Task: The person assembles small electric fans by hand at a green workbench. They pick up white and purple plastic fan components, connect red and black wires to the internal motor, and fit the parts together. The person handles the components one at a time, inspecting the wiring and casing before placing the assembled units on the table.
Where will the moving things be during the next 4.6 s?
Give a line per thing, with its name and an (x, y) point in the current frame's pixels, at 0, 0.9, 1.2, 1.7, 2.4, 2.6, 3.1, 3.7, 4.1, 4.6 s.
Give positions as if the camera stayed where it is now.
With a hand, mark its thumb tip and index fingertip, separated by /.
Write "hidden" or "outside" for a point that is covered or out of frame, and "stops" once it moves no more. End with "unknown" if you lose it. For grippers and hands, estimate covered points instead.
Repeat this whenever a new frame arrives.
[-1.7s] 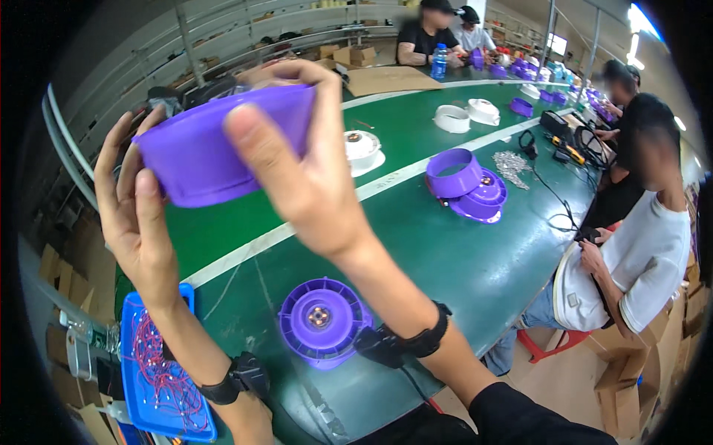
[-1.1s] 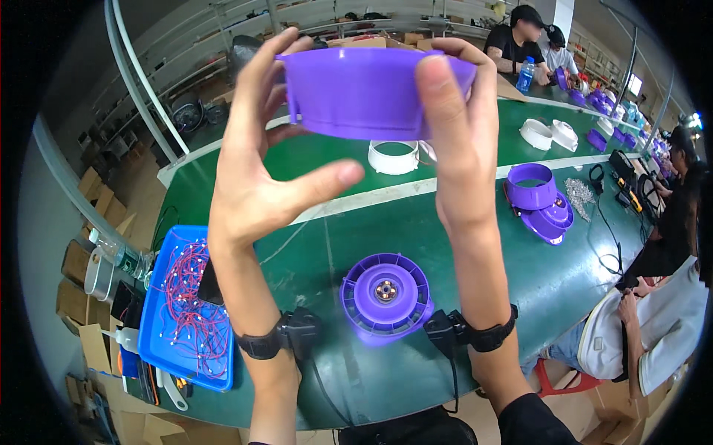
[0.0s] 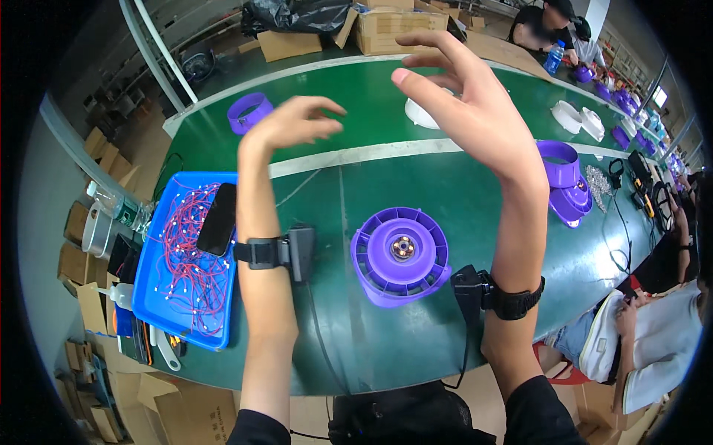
purple fan motor base: (401, 256) (346, 113) (394, 83) stops
purple plastic ring casing: (557, 164) (557, 164) (557, 164) (557, 164) (575, 171) (543, 166) (467, 74) (513, 32) hidden (516, 9)
purple fan motor base: (570, 200) (570, 200) (570, 200) (570, 200) (555, 195) (519, 192) (433, 217) stops
left hand: (338, 132)/(340, 118) (326, 125)/(307, 105) (360, 158)/(368, 139) (357, 177)/(368, 146) (354, 154)/(364, 128) (345, 143)/(356, 115) (340, 61)/(346, 21) (219, 11)/outside (400, 50)/outside (510, 146)/outside
right hand: (399, 78)/(409, 42) (401, 79)/(402, 55) (375, 119)/(372, 90) (456, 135)/(457, 111) (555, 177)/(565, 172) (518, 179)/(527, 174) (401, 129)/(421, 127) (379, 129)/(424, 150) (424, 102)/(503, 147) (534, 39)/(500, 72)

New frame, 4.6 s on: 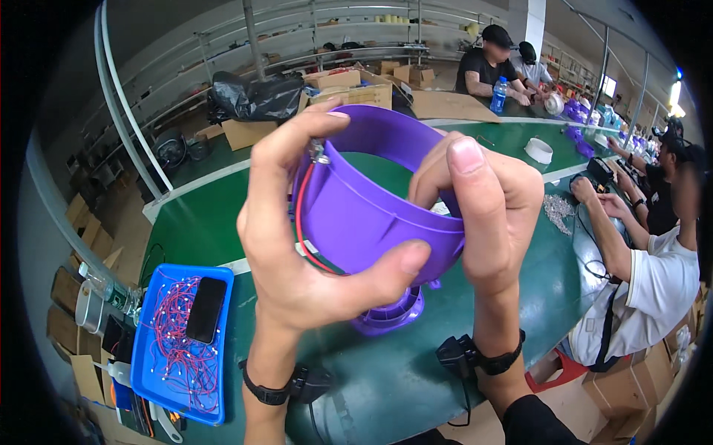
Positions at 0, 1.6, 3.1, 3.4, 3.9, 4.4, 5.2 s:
purple plastic ring casing: (379, 200) (320, 154) (330, 116) (374, 131) (369, 150) (310, 175) (287, 169)
left hand: (424, 262)/(319, 103) (168, 188)/(158, 163) (208, 180)/(198, 128) (274, 178)/(234, 97) (302, 167)/(251, 104) (232, 205)/(224, 115) (191, 174)/(210, 132)
right hand: (442, 148)/(420, 181) (309, 215)/(378, 81) (296, 176)/(394, 57) (359, 137)/(389, 67) (393, 123)/(390, 83) (314, 172)/(360, 83) (290, 175)/(329, 105)

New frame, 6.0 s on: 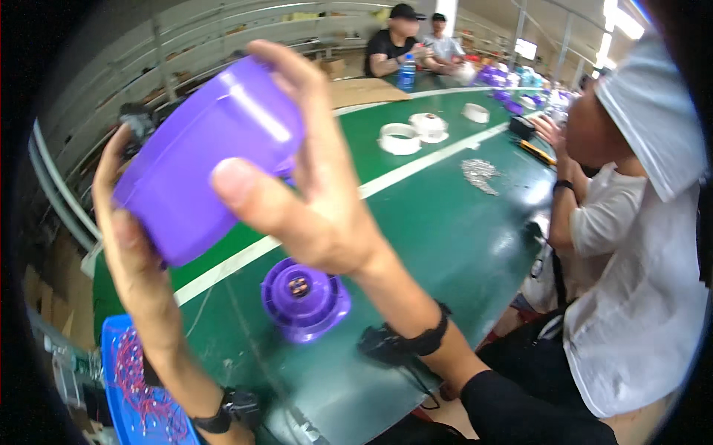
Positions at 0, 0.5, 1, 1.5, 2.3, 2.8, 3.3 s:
purple plastic ring casing: (208, 159) (176, 186) (167, 229) (126, 278) (126, 278) (126, 278) hidden
left hand: (110, 208)/(131, 135) (159, 202)/(148, 149) (182, 237)/(161, 238) (334, 311)/(322, 240) (306, 427)/(296, 388) outside outside
right hand: (221, 177)/(263, 61) (203, 185)/(252, 68) (221, 194)/(210, 142) (228, 182)/(214, 140) (238, 264)/(218, 244) (269, 394)/(269, 389) unknown

